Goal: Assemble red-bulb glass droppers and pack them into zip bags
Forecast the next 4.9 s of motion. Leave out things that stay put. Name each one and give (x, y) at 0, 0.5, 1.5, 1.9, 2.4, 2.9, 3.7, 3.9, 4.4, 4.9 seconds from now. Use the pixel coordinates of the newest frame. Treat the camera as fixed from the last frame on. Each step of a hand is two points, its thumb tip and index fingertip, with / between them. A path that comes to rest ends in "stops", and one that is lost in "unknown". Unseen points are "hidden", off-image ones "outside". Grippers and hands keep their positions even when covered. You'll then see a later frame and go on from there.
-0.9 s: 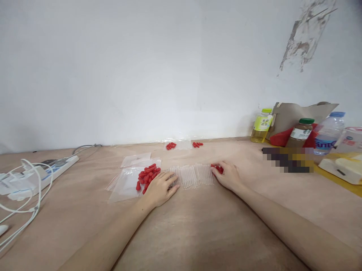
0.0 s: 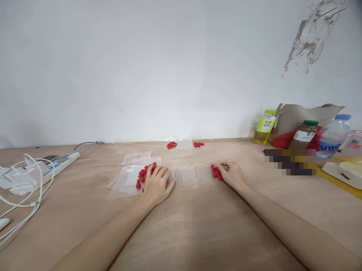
red rubber bulb: hidden (220, 168) (207, 170) (195, 181) (193, 189) (195, 191) (196, 190) (198, 187) (196, 195) (194, 190)
clear glass dropper tube: hidden (172, 177) (170, 183) (179, 182) (182, 188) (184, 191) (184, 191) (184, 187) (183, 194) (184, 191)
left hand: (175, 179)/(174, 175) (173, 169)/(168, 172) (172, 183)/(172, 184) (178, 183)/(181, 184) (180, 190)/(184, 187) (179, 193)/(186, 191) (183, 193)/(187, 191) (180, 190)/(182, 185) (180, 195)/(180, 195) (181, 192)/(182, 192)
right hand: (220, 165)/(220, 165) (220, 165)/(219, 169) (207, 169)/(211, 170) (196, 183)/(191, 182) (192, 192)/(189, 188) (192, 193)/(189, 192) (190, 193)/(190, 192) (193, 190)/(194, 192) (192, 197)/(190, 198) (193, 193)/(189, 191)

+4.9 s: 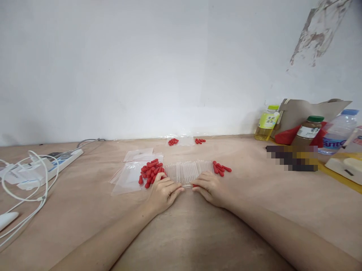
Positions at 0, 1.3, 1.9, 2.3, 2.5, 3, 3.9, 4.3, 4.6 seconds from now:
red rubber bulb: (196, 186) (222, 159) stops
clear glass dropper tube: (186, 187) (227, 167) hidden hidden hidden hidden (229, 171) stops
red rubber bulb: (227, 169) (227, 169) (228, 169) (227, 169) (227, 168) (227, 163) (200, 183) (202, 186) (201, 187)
clear glass dropper tube: hidden hidden hidden hidden (177, 172) (176, 171) (187, 183) (189, 186) (189, 188)
left hand: (183, 188)/(184, 188) (179, 169)/(173, 170) (180, 171)/(175, 174) (179, 169)/(173, 174) (177, 169)/(172, 172) (176, 167)/(172, 171) (180, 184)/(184, 186) (182, 188)/(189, 185) (184, 191)/(191, 187)
right hand: (195, 188)/(190, 187) (220, 159)/(225, 158) (226, 174)/(228, 170) (227, 173)/(228, 170) (226, 173)/(228, 170) (229, 169)/(227, 164) (198, 188)/(193, 184) (198, 189)/(194, 188) (199, 191)/(196, 190)

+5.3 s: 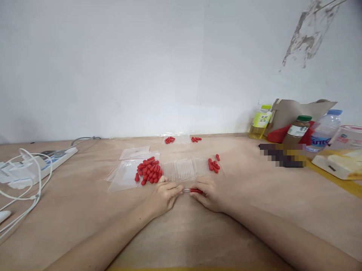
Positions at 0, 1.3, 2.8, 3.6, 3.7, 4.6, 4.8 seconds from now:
red rubber bulb: (196, 190) (224, 152) (219, 158) stops
clear glass dropper tube: (184, 190) (227, 168) (224, 169) stops
red rubber bulb: hidden hidden (223, 157) (207, 156) (197, 161) (192, 183) (193, 183)
clear glass dropper tube: hidden hidden (178, 169) (178, 170) (180, 174) (182, 182) (183, 182)
left hand: (180, 191)/(185, 190) (178, 187)/(181, 175) (182, 163)/(173, 164) (178, 166)/(179, 169) (179, 176)/(180, 178) (176, 185)/(184, 185) (176, 186)/(185, 185)
right hand: (192, 193)/(190, 192) (221, 154)/(220, 154) (220, 151)/(224, 157) (206, 152)/(207, 151) (198, 161)/(201, 162) (190, 186)/(187, 184) (190, 186)/(187, 185)

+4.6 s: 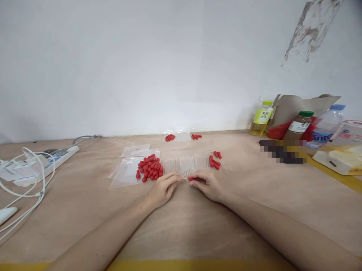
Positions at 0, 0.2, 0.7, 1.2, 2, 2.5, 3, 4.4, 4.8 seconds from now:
red rubber bulb: (192, 179) (193, 179) (192, 182) (192, 184) (224, 147) hidden hidden hidden hidden
clear glass dropper tube: (182, 178) (183, 179) (183, 182) (183, 183) (224, 163) hidden hidden hidden hidden
red rubber bulb: hidden hidden hidden hidden hidden hidden hidden (217, 159) (204, 161)
left hand: (177, 182)/(184, 181) (176, 182)/(185, 181) (176, 185)/(186, 184) (179, 184)/(185, 185) (181, 182)/(183, 170) (181, 182)/(183, 172) (180, 182)/(182, 173) (181, 162)/(175, 163) (182, 161)/(176, 163)
right hand: (190, 183)/(187, 180) (191, 182)/(187, 181) (191, 185)/(186, 183) (190, 186)/(183, 184) (221, 148)/(222, 146) (217, 152)/(220, 149) (214, 156)/(217, 161) (214, 159)/(219, 166) (202, 159)/(206, 164)

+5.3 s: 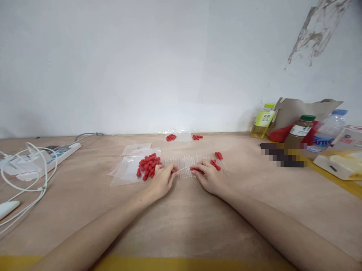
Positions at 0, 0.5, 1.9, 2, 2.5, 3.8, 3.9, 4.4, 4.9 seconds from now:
red rubber bulb: (194, 169) (192, 174) (193, 182) (193, 182) (192, 183) (217, 150) (216, 151) hidden hidden
clear glass dropper tube: (180, 171) (182, 175) (183, 181) (183, 181) (184, 183) (223, 166) (222, 167) hidden hidden
left hand: (176, 172)/(178, 172) (174, 176)/(180, 175) (173, 181)/(185, 180) (173, 181)/(185, 180) (176, 183)/(185, 182) (182, 184)/(186, 178) (183, 184)/(186, 179) (183, 185)/(186, 180) (183, 180)/(180, 180)
right hand: (194, 171)/(190, 170) (193, 177)/(188, 175) (191, 185)/(187, 183) (191, 185)/(187, 183) (190, 186)/(186, 183) (215, 152)/(216, 151) (214, 153)/(214, 152) (216, 161)/(215, 159) (215, 163)/(215, 166)

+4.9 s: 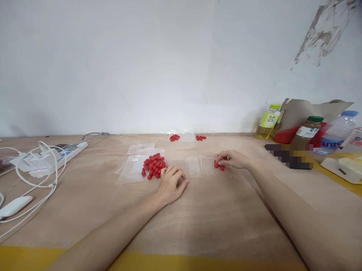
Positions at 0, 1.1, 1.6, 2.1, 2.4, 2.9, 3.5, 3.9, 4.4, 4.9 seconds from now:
red rubber bulb: (218, 163) (218, 160) (213, 156) (209, 153) (198, 163) (196, 176) (197, 179) (197, 185) (196, 186) (216, 153)
clear glass dropper tube: hidden hidden (190, 163) (187, 164) (185, 165) (187, 177) (188, 180) (188, 184) (188, 185) (206, 166)
left hand: (187, 180)/(184, 180) (194, 173)/(189, 159) (193, 159)/(187, 160) unknown
right hand: (219, 163)/(219, 167) (217, 163)/(219, 165) (211, 153)/(212, 151) (208, 155)/(210, 153) (199, 166)/(196, 165) (195, 181)/(193, 178) (196, 182)/(192, 181) (197, 187)/(192, 186) (195, 188)/(189, 187) (215, 148)/(213, 148)

